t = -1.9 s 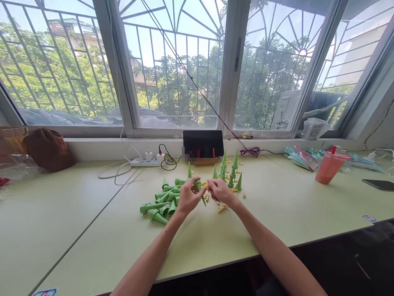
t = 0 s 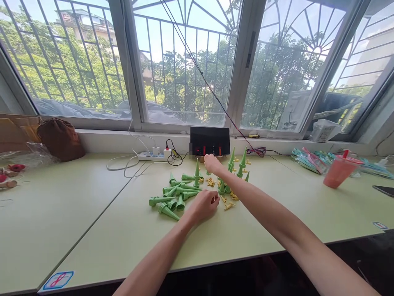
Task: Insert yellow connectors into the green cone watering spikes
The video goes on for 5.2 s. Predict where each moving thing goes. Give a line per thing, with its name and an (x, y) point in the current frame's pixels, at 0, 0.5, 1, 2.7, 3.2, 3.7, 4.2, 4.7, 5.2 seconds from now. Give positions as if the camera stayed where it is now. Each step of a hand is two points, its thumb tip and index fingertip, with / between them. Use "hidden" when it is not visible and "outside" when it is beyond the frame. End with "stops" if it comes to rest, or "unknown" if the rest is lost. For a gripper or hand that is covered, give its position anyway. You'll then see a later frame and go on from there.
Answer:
green cone watering spike: hidden hidden hidden (183, 191) (182, 190) (185, 186) (210, 177) (212, 176) (204, 185)
left hand: (218, 198)/(216, 206) (218, 198)/(216, 206) (217, 198)/(215, 206) (214, 203)/(216, 194) unknown

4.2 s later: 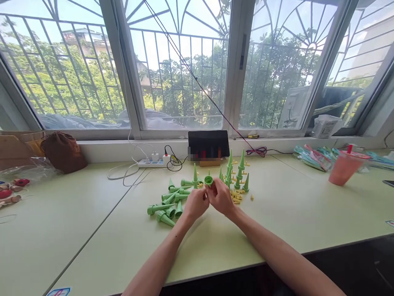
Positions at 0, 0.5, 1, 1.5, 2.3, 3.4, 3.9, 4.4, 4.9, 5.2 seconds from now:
green cone watering spike: (209, 182) (211, 180) (203, 190) (200, 190) (200, 193) (202, 194) (202, 193) (205, 194) stops
small yellow connector: hidden hidden hidden hidden (212, 197) (209, 195) (211, 187) stops
left hand: (206, 195)/(208, 201) (202, 182)/(203, 186) (206, 181)/(205, 186) (198, 177)/(202, 183) (198, 177)/(200, 187) (202, 178)/(203, 189) (201, 179)/(201, 189) (204, 180)/(204, 187) stops
right hand: (208, 186)/(208, 188) (208, 185)/(209, 188) (204, 191)/(208, 196) (209, 185)/(207, 188) (214, 199)/(212, 200) (210, 196)/(212, 202) (212, 182)/(212, 190) (212, 181)/(210, 187) stops

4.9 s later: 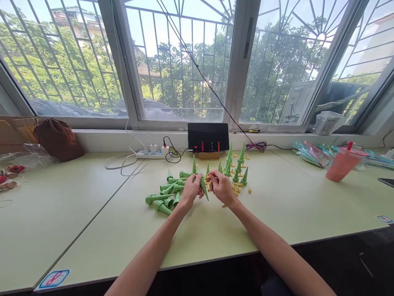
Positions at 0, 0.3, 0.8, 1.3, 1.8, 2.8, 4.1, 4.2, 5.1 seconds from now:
right hand: (211, 174)/(208, 179) (210, 175)/(207, 179) (210, 175)/(208, 179) (209, 176)/(210, 182) (209, 176)/(212, 185) (208, 180)/(209, 185) stops

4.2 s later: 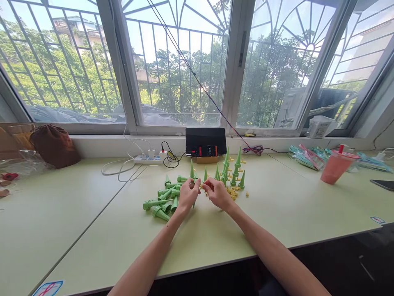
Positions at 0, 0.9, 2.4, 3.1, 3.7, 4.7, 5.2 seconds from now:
green cone watering spike: (195, 194) (197, 192) (200, 187) (199, 187) (201, 181) stops
left hand: (201, 179)/(198, 186) (201, 179)/(198, 183) (199, 176)/(199, 184) (198, 176)/(195, 187) (198, 176)/(201, 183) (206, 181)/(202, 176) (198, 177)/(197, 189)
right hand: (203, 184)/(205, 190) (203, 186)/(203, 184) (206, 182)/(207, 190) (205, 183)/(207, 191) (209, 178)/(210, 189) stops

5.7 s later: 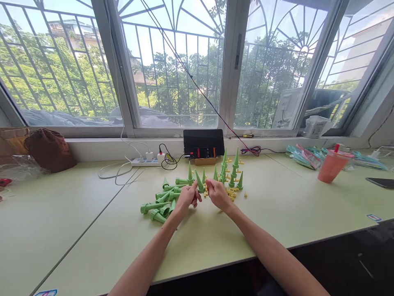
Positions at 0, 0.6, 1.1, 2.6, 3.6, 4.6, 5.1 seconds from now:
left hand: (199, 180)/(199, 198) (204, 182)/(202, 189) (204, 184)/(202, 181) (200, 180)/(203, 188) (199, 179)/(202, 179) (201, 180)/(203, 194) (206, 185)/(203, 190)

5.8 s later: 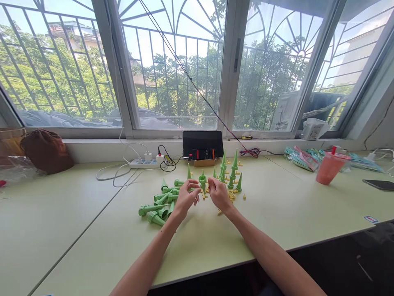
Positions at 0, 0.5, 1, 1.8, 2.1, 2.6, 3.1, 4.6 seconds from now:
left hand: (203, 187)/(199, 185) (198, 181)/(203, 196) (201, 182)/(202, 191) (203, 185)/(205, 186) (205, 185)/(206, 185) (195, 180)/(195, 194) (198, 183)/(199, 196) (205, 187)/(201, 188)

